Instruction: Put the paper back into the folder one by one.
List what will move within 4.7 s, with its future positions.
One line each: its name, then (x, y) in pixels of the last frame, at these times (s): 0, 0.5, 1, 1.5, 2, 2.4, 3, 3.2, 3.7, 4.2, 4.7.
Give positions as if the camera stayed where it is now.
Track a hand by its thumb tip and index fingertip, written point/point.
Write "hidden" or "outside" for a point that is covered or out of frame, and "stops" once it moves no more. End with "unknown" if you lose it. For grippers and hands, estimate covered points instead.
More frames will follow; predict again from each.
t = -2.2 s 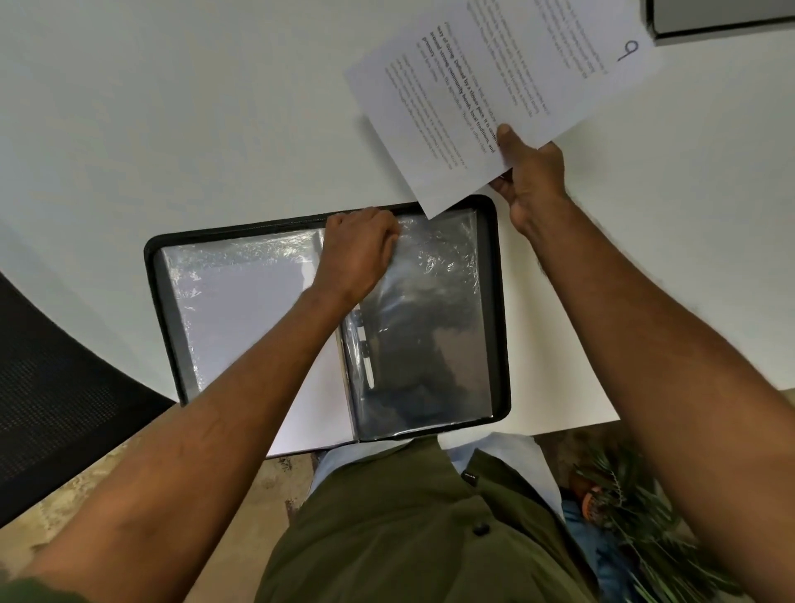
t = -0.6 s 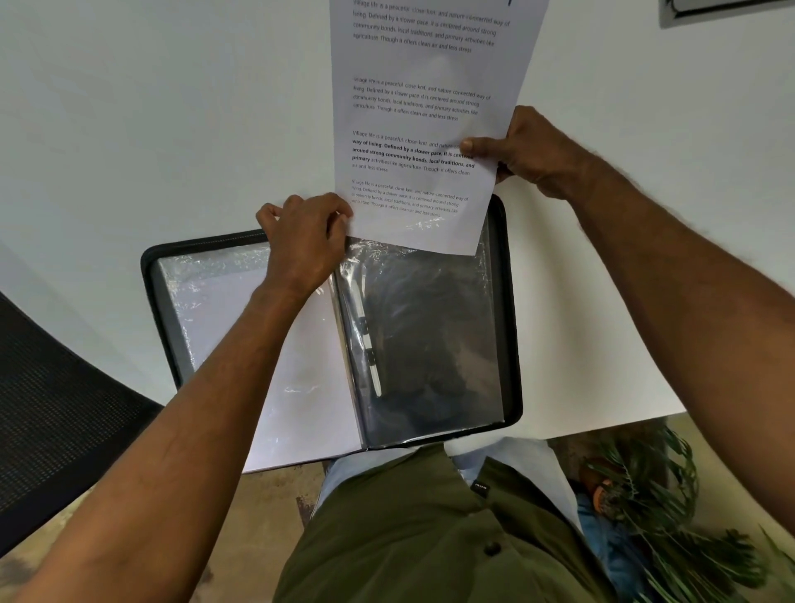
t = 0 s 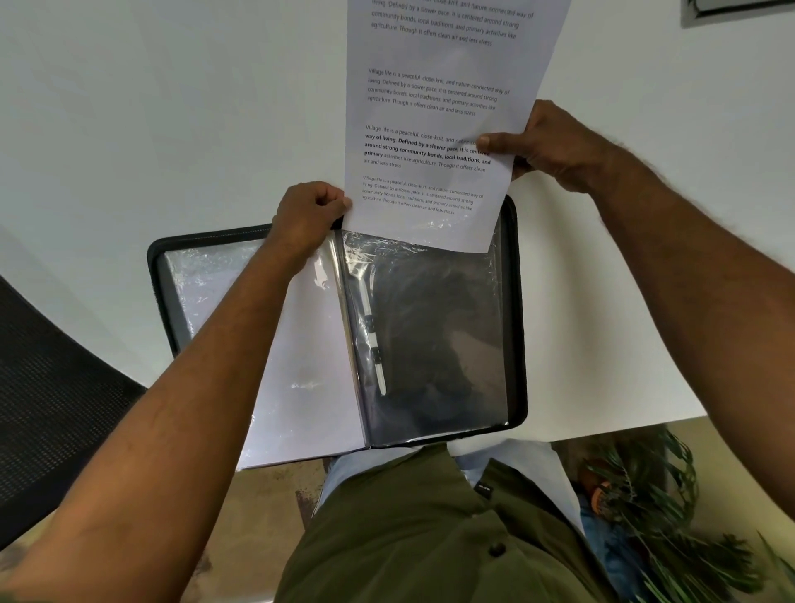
printed sheet numbered 9: (441, 106) (421, 136) (416, 208) (420, 256) (427, 291) (427, 325) (428, 345) (428, 348) (428, 353) (416, 380) (321, 398)
left hand: (345, 201)/(346, 208) (351, 206)/(346, 219) (355, 204)/(333, 225) (350, 202)/(330, 216) (359, 214)/(353, 213) (372, 227)/(365, 230) (368, 234)/(362, 231) (365, 243)/(362, 228) (361, 343)/(347, 283) (371, 409)/(361, 378) (281, 404)/(306, 378)
right hand: (479, 143)/(474, 120) (467, 166)/(458, 143) (454, 174)/(447, 156) (452, 214)/(448, 196) (446, 195)/(428, 188) (437, 224)/(426, 230) (440, 248)/(423, 248) (458, 242)/(441, 217) (473, 327)/(490, 294) (450, 369)/(443, 359) (323, 407)/(320, 392)

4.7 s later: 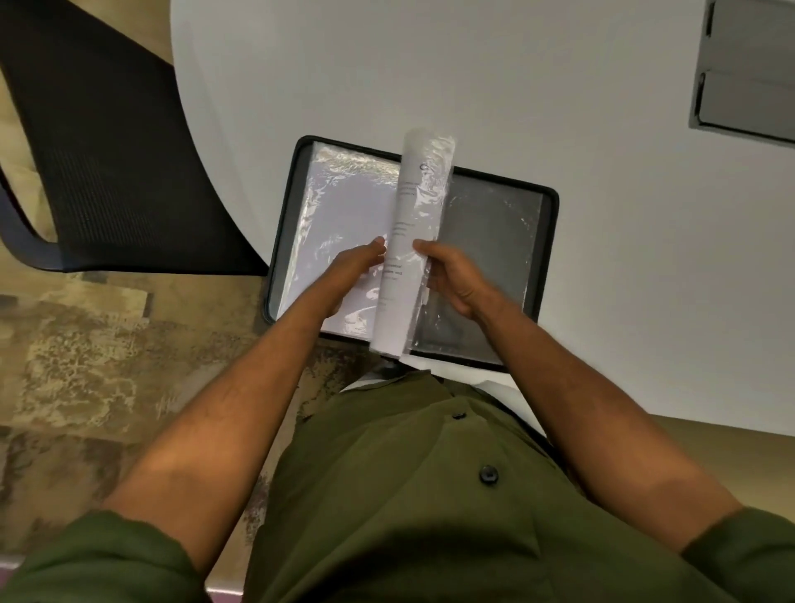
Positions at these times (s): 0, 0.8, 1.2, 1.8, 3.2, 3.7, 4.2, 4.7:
printed sheet numbered 9: (410, 249) (369, 247) (362, 249) (349, 245) stops
left hand: (386, 237)/(390, 249) (313, 253)/(326, 268) (309, 276)/(305, 277) (405, 282)/(394, 248) outside outside outside outside
right hand: (414, 248)/(405, 251) (358, 261)/(350, 258) (376, 270)/(363, 263) (498, 279)/(498, 269) outside outside outside outside

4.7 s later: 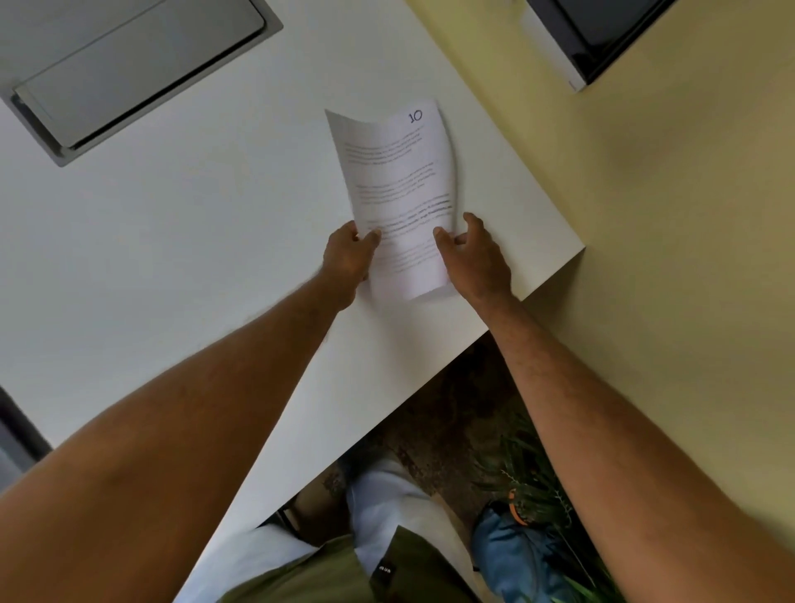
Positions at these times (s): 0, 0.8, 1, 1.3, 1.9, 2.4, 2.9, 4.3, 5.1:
printed sheet numbered 10: (397, 203) (218, 306) (133, 373) outside outside outside outside outside outside
left hand: (373, 234)/(375, 229) (172, 366)/(184, 354) (89, 438)/(101, 424) outside outside outside outside outside outside
right hand: (438, 230)/(465, 216) (278, 309)/(285, 315) (181, 366)/(193, 366) (47, 458)/(56, 451) outside outside outside outside outside

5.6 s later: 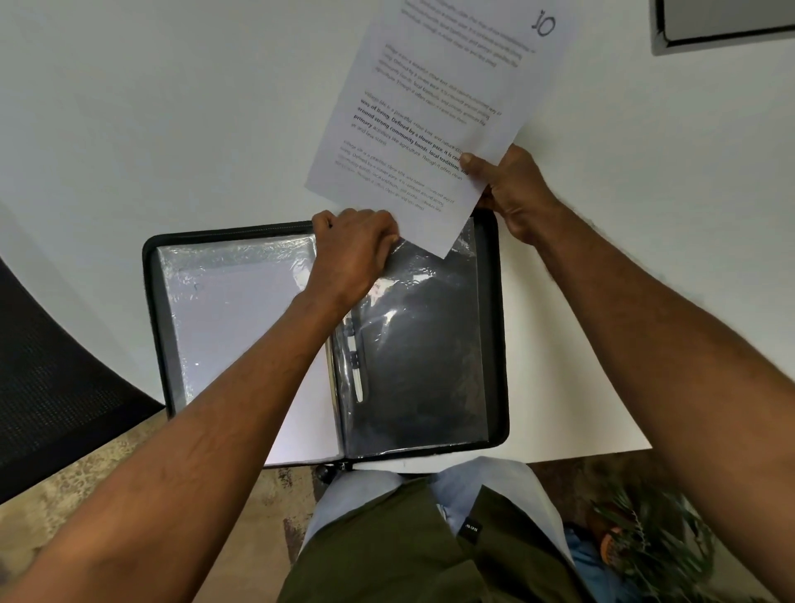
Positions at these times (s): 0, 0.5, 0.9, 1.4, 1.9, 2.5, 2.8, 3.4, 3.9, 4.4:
printed sheet numbered 10: (435, 112) (421, 121) (424, 122) (423, 122) (419, 125) (417, 126) (415, 127) (416, 127) (396, 190) (402, 240)
left hand: (388, 231)/(391, 239) (392, 227)/(394, 234) (351, 226)/(354, 234) (323, 213)/(327, 204) (338, 218)/(330, 229) (340, 229)/(319, 236) (343, 229)/(330, 239) (339, 216)/(331, 226) (337, 206)/(329, 219) (338, 208)/(328, 224)
right hand: (461, 161)/(463, 146) (455, 169)/(454, 154) (455, 166)/(453, 149) (457, 166)/(454, 149) (454, 163)/(451, 147) (454, 163)/(451, 148) (452, 166)/(448, 150) (453, 166)/(449, 149) (441, 218)/(432, 200) (444, 210)/(449, 208)

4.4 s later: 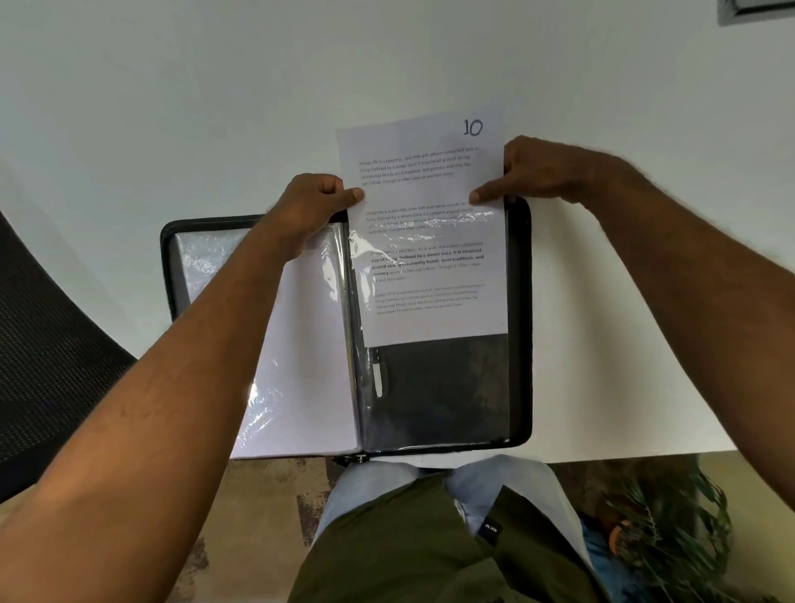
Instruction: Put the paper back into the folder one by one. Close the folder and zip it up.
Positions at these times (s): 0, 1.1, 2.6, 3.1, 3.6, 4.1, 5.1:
printed sheet numbered 9: (277, 348) (277, 348) (239, 423) (235, 469) outside hidden hidden
printed sheet numbered 10: (427, 231) (429, 310) (426, 360) (426, 360) (426, 360) hidden hidden
left hand: (361, 196)/(350, 212) (355, 209)/(359, 209) (240, 408)/(199, 390) (206, 401)/(211, 403) (317, 448)/(316, 451) (465, 450)/(471, 432) (203, 414)/(177, 411)
right hand: (474, 200)/(480, 198) (455, 209)/(437, 204) (443, 418)/(455, 377) (438, 419)/(452, 377) (427, 420)/(435, 382) (479, 415)/(497, 368) (476, 424)/(498, 382)

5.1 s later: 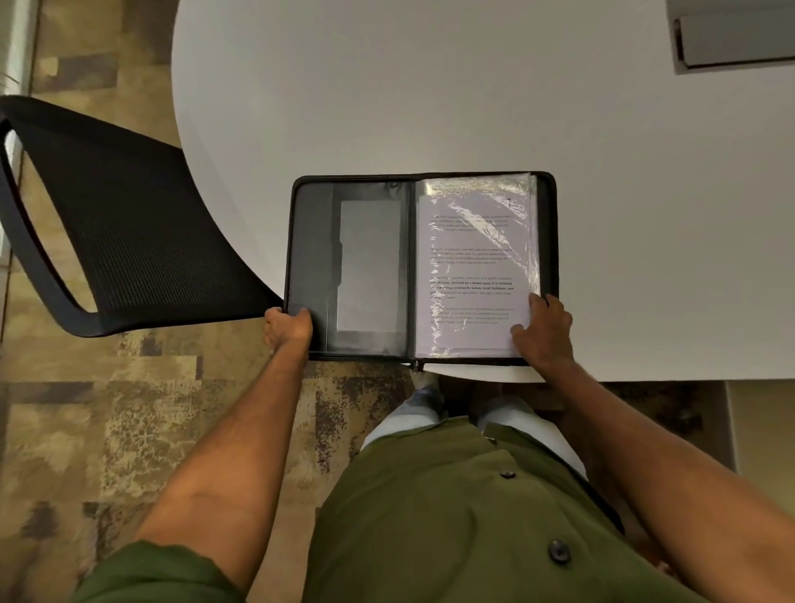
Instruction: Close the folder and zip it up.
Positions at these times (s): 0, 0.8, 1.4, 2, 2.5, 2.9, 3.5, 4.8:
navy zip folder with plastic sleeves: (419, 270) (437, 265) (489, 268) (484, 273) (491, 213) (498, 143) (502, 135) (508, 143)
left hand: (303, 311)/(280, 313) (364, 259)/(381, 268) (455, 291)/(432, 277) (438, 285)/(429, 285) (452, 222)/(432, 219) (466, 154)/(444, 154) (444, 191)/(445, 190) (438, 232)/(437, 235)
right hand: (519, 326)/(535, 298) (528, 300)/(530, 299) (568, 271)/(558, 275) (552, 312)/(547, 298) (562, 241)/(555, 228) (573, 171)/(569, 160) (569, 184)/(572, 168) (447, 235)/(450, 243)

